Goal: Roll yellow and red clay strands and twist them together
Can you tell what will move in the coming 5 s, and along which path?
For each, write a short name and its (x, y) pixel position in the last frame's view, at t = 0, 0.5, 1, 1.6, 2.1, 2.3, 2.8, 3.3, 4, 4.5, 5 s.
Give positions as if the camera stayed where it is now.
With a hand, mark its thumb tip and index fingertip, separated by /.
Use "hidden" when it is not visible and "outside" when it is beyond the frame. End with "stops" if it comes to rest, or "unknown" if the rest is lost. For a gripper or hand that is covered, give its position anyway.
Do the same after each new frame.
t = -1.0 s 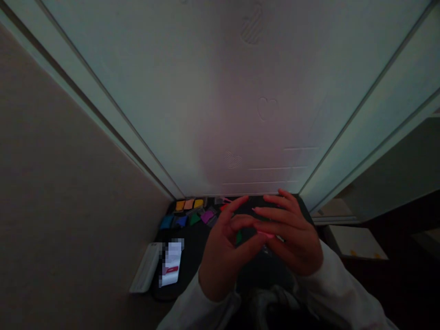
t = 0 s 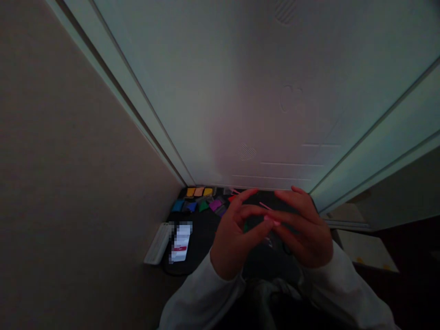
pink clay piece: (272, 221) (271, 221) (268, 221) (266, 225) (265, 227) (266, 229) (267, 231) (271, 231) (262, 213) (265, 215) (265, 215)
left hand: (272, 224)/(258, 190) (269, 221)/(257, 193) (253, 220)/(261, 213) (258, 228)/(269, 220) (255, 226)/(271, 226) (257, 227)/(272, 227) (257, 228)/(273, 229) (268, 242)/(277, 229) (258, 215)/(259, 207) (262, 221)/(263, 216) (261, 220)/(263, 216)
right hand: (276, 223)/(268, 215) (276, 224)/(269, 217) (270, 226)/(267, 218) (266, 231)/(272, 213) (266, 229)/(275, 198) (268, 229)/(275, 199) (267, 233)/(293, 187) (274, 225)/(300, 187) (276, 223)/(274, 209) (271, 222)/(268, 216) (271, 218)/(269, 217)

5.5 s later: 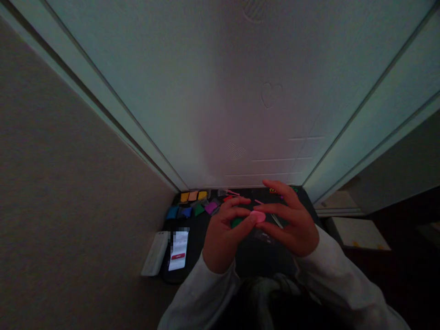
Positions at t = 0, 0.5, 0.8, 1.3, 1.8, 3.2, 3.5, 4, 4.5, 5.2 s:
left hand: (255, 219)/(258, 216) (255, 216)/(259, 216) (252, 218)/(257, 210) (252, 220)/(254, 213) (253, 220)/(255, 213) (254, 218)/(255, 212) (251, 215)/(250, 210) (253, 217)/(251, 211) (253, 218)/(254, 212) (255, 214)/(257, 211)
right hand: (261, 224)/(256, 209) (260, 225)/(256, 210) (266, 219)/(261, 210) (268, 220)/(263, 211) (266, 219)/(261, 211) (261, 213)/(260, 211) (261, 216)/(258, 209) stops

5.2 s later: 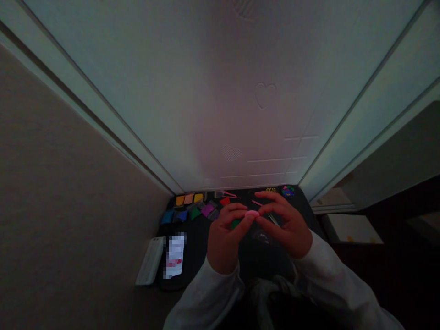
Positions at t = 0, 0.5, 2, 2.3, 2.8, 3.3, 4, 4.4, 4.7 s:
left hand: (252, 217)/(254, 213) (255, 214)/(258, 212) (262, 217)/(265, 220) (264, 216)/(268, 216) (258, 210)/(260, 212) (260, 214)/(264, 213) (263, 215)/(268, 215) (256, 213)/(258, 213) (255, 213)/(259, 210)
right hand: (260, 221)/(258, 218) (264, 213)/(261, 212) (264, 224)/(257, 209) (267, 223)/(257, 207) (262, 219)/(254, 201) stops

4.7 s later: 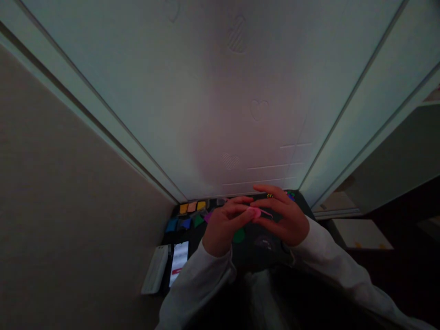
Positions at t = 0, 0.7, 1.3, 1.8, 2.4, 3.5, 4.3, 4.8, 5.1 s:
left hand: (253, 213)/(257, 211) (249, 213)/(252, 211) (250, 213)/(252, 212) (253, 213)/(256, 210) (253, 213)/(254, 206) (247, 212)/(249, 207) (246, 210)/(248, 206) (249, 212)/(250, 209) (251, 213)/(253, 208)
right hand: (258, 220)/(252, 206) (257, 218)/(251, 205) (257, 219)/(251, 206) (256, 221)/(251, 203) (260, 210)/(258, 207) stops

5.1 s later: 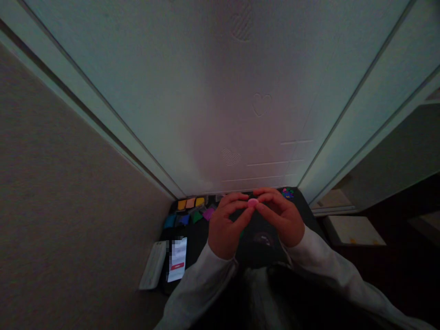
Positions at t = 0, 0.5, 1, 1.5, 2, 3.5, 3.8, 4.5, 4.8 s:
left hand: (252, 210)/(254, 204) (240, 202)/(252, 211) (251, 209)/(255, 206) (253, 214)/(254, 208) stops

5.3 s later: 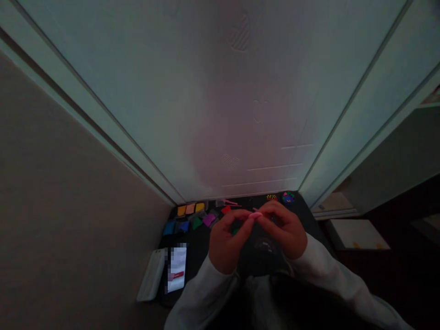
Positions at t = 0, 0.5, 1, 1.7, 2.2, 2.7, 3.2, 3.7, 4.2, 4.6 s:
left hand: (252, 221)/(253, 216) (252, 222)/(252, 217) (251, 222)/(251, 217) (251, 222)/(252, 217) (251, 222)/(251, 218) (249, 223)/(251, 217) (250, 221)/(247, 210) (253, 223)/(255, 218) stops

